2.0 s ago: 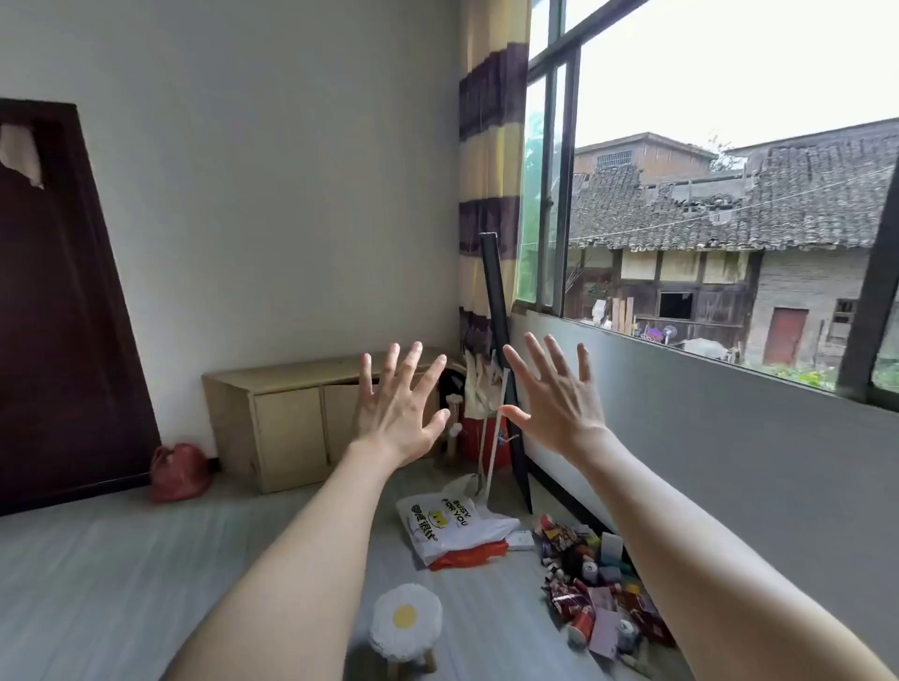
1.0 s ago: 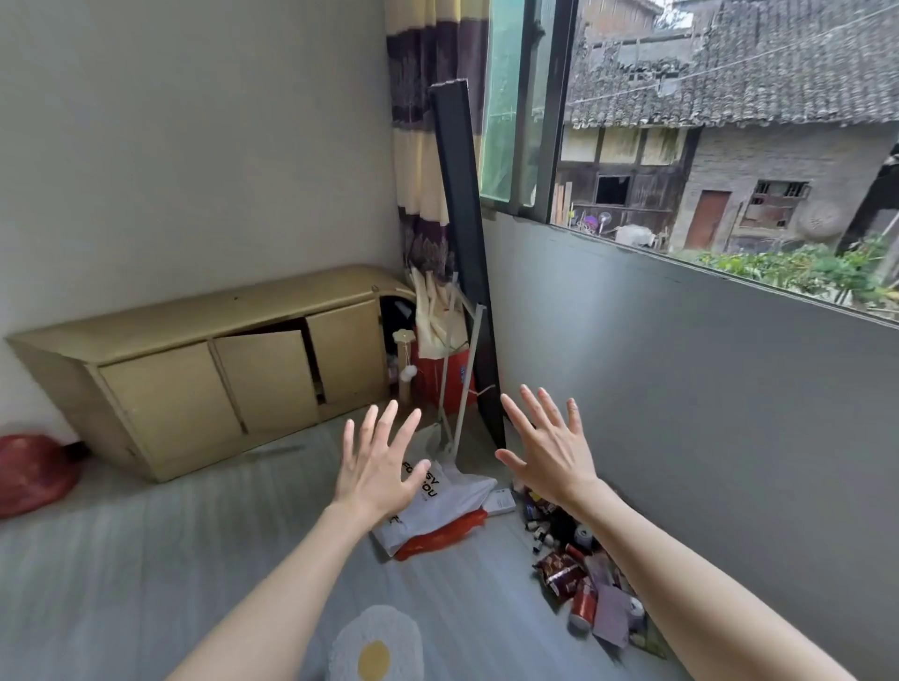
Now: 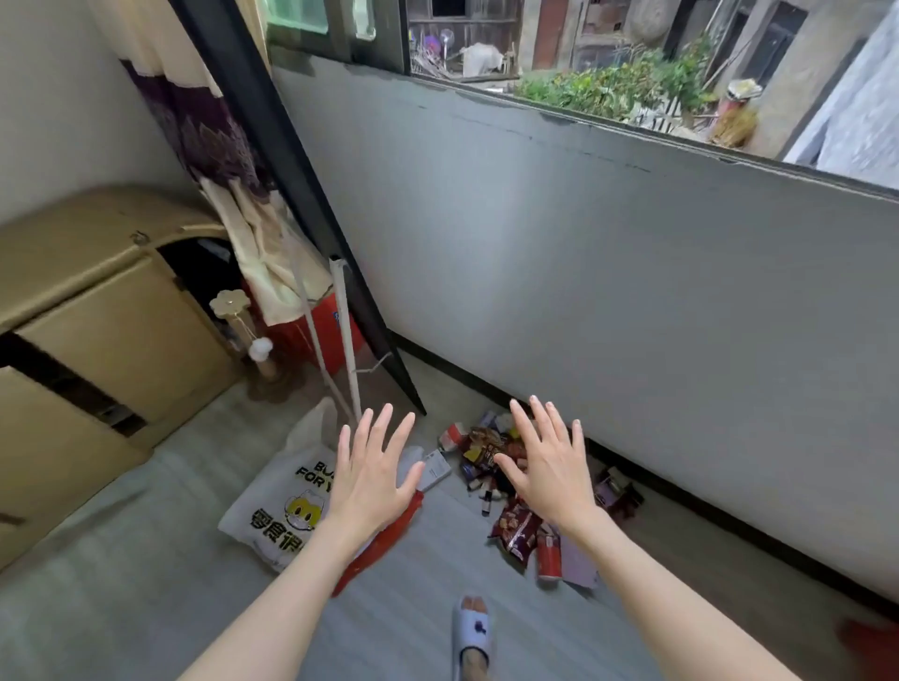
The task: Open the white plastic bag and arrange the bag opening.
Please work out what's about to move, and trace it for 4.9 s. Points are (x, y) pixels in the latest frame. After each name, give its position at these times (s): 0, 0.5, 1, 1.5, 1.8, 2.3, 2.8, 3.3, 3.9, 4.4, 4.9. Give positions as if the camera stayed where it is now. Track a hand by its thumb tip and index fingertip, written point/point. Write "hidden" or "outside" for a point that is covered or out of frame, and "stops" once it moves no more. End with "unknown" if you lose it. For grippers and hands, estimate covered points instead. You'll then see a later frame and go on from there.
white printed plastic bag: (292, 506) (292, 506) (292, 506) (308, 501) (327, 510) (370, 492) (426, 497) (465, 515) (434, 486) (432, 495) (423, 493)
left hand: (419, 461)/(406, 417) (415, 455)/(410, 432) (392, 500)/(392, 488) (382, 481)/(387, 468) (354, 459)/(356, 448) (377, 464)/(381, 447) (435, 464)/(439, 452) (441, 452)/(446, 451) (422, 447)/(429, 453) (433, 479)/(434, 464) (425, 450)/(416, 457)
right hand: (498, 449)/(516, 400) (481, 453)/(491, 426) (432, 490)/(439, 471) (416, 492)/(420, 475) (388, 480)/(388, 463) (380, 475)/(372, 480) (436, 453)/(428, 459) (450, 464)/(453, 467) (454, 461)/(444, 464) (454, 464)/(451, 468) (453, 460)/(455, 459)

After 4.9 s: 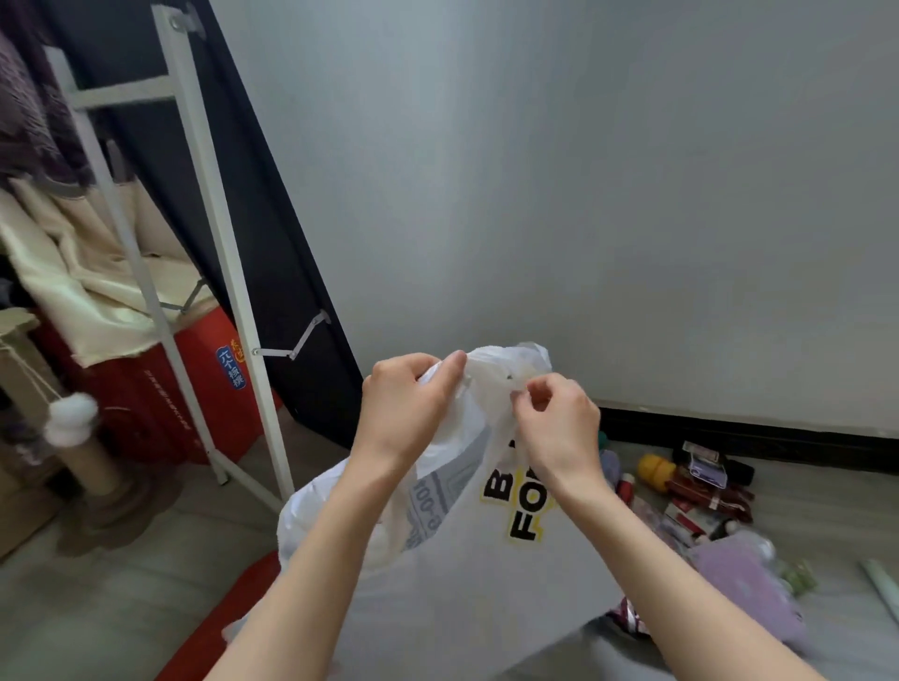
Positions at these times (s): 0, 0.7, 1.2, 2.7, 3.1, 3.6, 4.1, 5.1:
white printed plastic bag: (457, 541) (472, 548) (478, 576) (457, 524) (476, 545) (491, 567) (444, 552) (473, 577)
left hand: (457, 347)/(437, 393) (520, 435)/(524, 388) (450, 359)/(438, 371) (473, 385)/(466, 393) (386, 384)/(396, 365) (481, 414)/(487, 407) (414, 385)/(418, 380) (468, 412)/(456, 405)
right hand: (515, 383)/(518, 385) (524, 365)/(506, 368) (471, 402)/(481, 386) (493, 417)/(547, 355) (538, 391)/(521, 396) (520, 408)/(517, 388) (484, 417)/(501, 388) (523, 389)/(515, 395)

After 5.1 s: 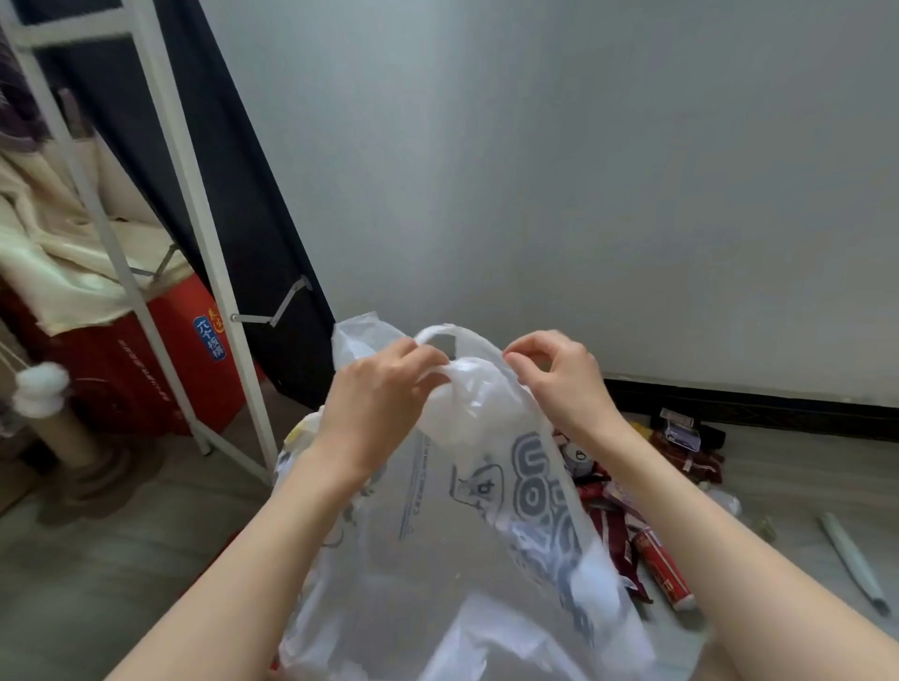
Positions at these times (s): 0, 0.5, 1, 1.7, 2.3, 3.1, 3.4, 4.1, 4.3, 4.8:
white printed plastic bag: (457, 527) (478, 518) (462, 521) (472, 510) (499, 526) (489, 515) (498, 534) (391, 562) (363, 593) (345, 598)
left hand: (453, 372)/(440, 366) (399, 336)/(386, 364) (355, 326)/(375, 330) (371, 330)/(384, 329) (480, 376)/(471, 338) (409, 340)/(401, 321) (445, 392)/(455, 367) (305, 468)/(314, 450) (247, 507)/(260, 480) (374, 581)/(373, 582)
right hand: (508, 351)/(500, 357) (480, 389)/(505, 316) (464, 458)/(477, 353) (469, 363)/(474, 375) (500, 328)/(497, 358) (511, 327)/(512, 346) (479, 371)/(486, 361) (446, 457)/(437, 428) (451, 468)/(428, 456) (408, 468)/(403, 460)

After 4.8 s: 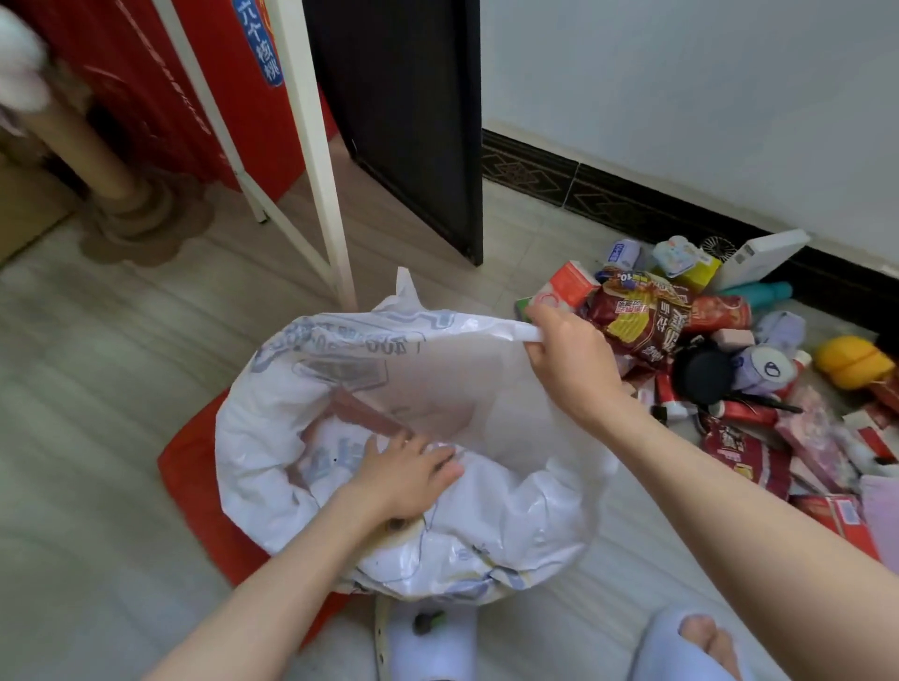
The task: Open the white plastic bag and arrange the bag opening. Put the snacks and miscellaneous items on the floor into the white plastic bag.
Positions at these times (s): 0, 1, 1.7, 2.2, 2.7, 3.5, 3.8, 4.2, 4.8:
white printed plastic bag: (414, 456) (360, 450) (374, 457) (350, 431) stops
flat white box with printed label: hidden (534, 356) (534, 356) (534, 356) (548, 344) (574, 323) (615, 294) (639, 159) (309, 456)
maroon and yellow noodle snack packet: (639, 317) (639, 317) (639, 317) (639, 317) (639, 317) (635, 313) (653, 329) (674, 263) (411, 451)
left hand: (457, 460)/(450, 448) (408, 455)/(391, 398) (428, 465)/(411, 409) (443, 404)/(447, 378) (579, 356)/(566, 287) (585, 355)/(571, 285) (627, 341)/(617, 244) (693, 250)/(616, 42) (335, 508)/(299, 403)
right hand: (540, 334)/(531, 318) (497, 435)/(478, 399) (535, 415)/(523, 366) (572, 410)/(587, 363) (648, 330)/(685, 284) (654, 314)/(644, 301) (687, 327)/(684, 323) (752, 217)/(744, 222) (423, 415)/(421, 421)

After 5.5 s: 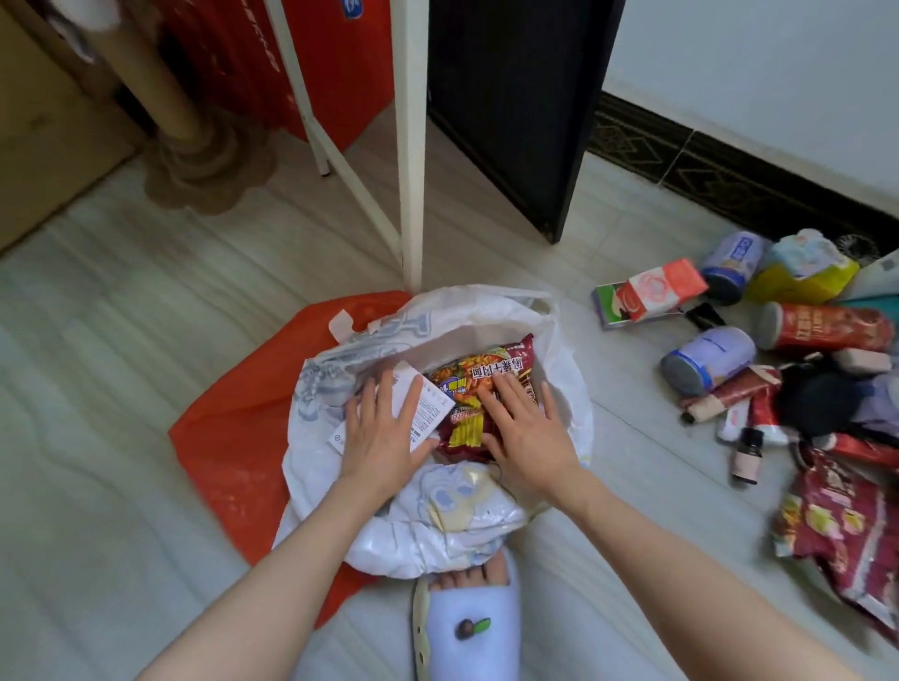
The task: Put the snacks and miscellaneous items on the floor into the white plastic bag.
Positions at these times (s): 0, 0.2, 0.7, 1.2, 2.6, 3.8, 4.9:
flat white box with printed label: (400, 411) (386, 414) (390, 427) stops
maroon and yellow noodle snack packet: (478, 396) (487, 401) (512, 402) stops
lavender drink can: (708, 359) (708, 359) (708, 359) (720, 356) (437, 339) (410, 344) (410, 344)
round black case: (816, 397) (816, 397) (816, 397) (812, 393) (484, 360) stops
pink cosmetic tube with black cap: (729, 395) (729, 395) (729, 395) (729, 395) (729, 395) (736, 390) (441, 425)
small dark bottle with pink label: (747, 458) (747, 458) (747, 458) (747, 458) (747, 458) (746, 452) (472, 411)
left hand: (435, 450)/(409, 387) (463, 444)/(453, 387) (698, 410)/(704, 352) (722, 383)/(698, 329) (432, 370)/(422, 323) (726, 418)/(715, 384) (443, 454)/(435, 426)
right hand: (482, 425)/(479, 377) (514, 435)/(507, 384) (801, 407)/(812, 372) (779, 412)/(837, 366) (484, 377)/(494, 329) (745, 451)/(764, 440) (481, 413)/(483, 392)

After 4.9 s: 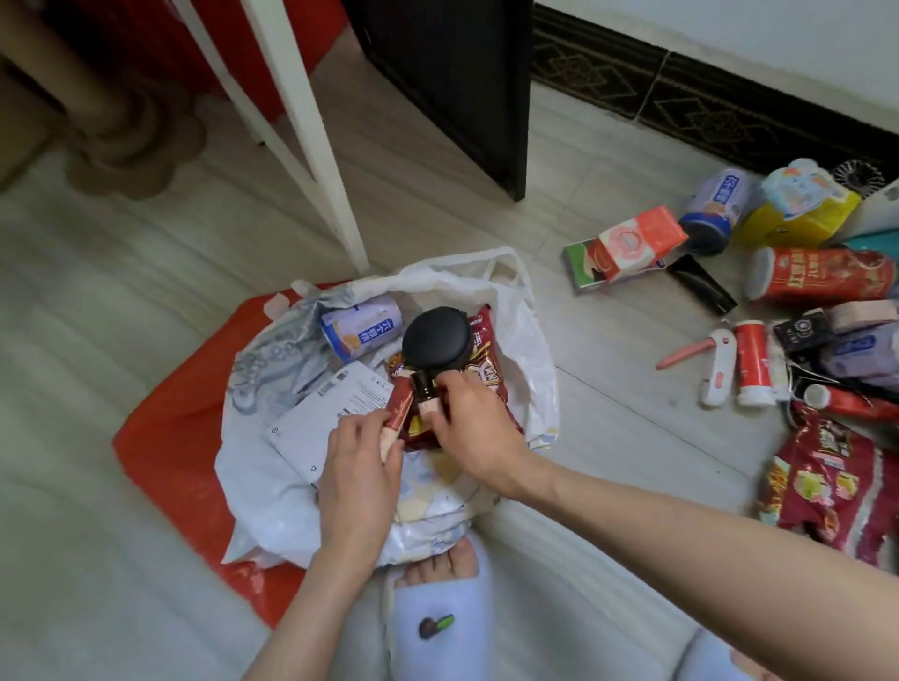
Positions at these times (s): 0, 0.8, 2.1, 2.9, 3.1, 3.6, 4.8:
white printed plastic bag: (386, 421) (386, 421) (386, 421) (386, 421) (386, 421) (399, 426) (420, 395)
small dark bottle with pink label: (427, 397) (433, 430) stops
white and pink folding gadget: (718, 368) (718, 368) (611, 356) (307, 386) (315, 375) stops
red stick tube with white cap: (753, 362) (753, 342) (657, 364) (390, 364) (383, 377) (390, 380) (390, 380)
left hand: (397, 446)/(387, 416) (642, 419)/(630, 375) (608, 385)/(594, 324) (326, 389)/(290, 373) (312, 373)/(296, 369) (263, 309)/(265, 308) (352, 477)/(346, 441)
right hand: (432, 401)/(436, 376) (738, 378)/(738, 358) (680, 377)/(680, 368) (397, 371)/(394, 351) (393, 396)/(400, 395) (495, 305)/(511, 311) (552, 382)/(591, 369)

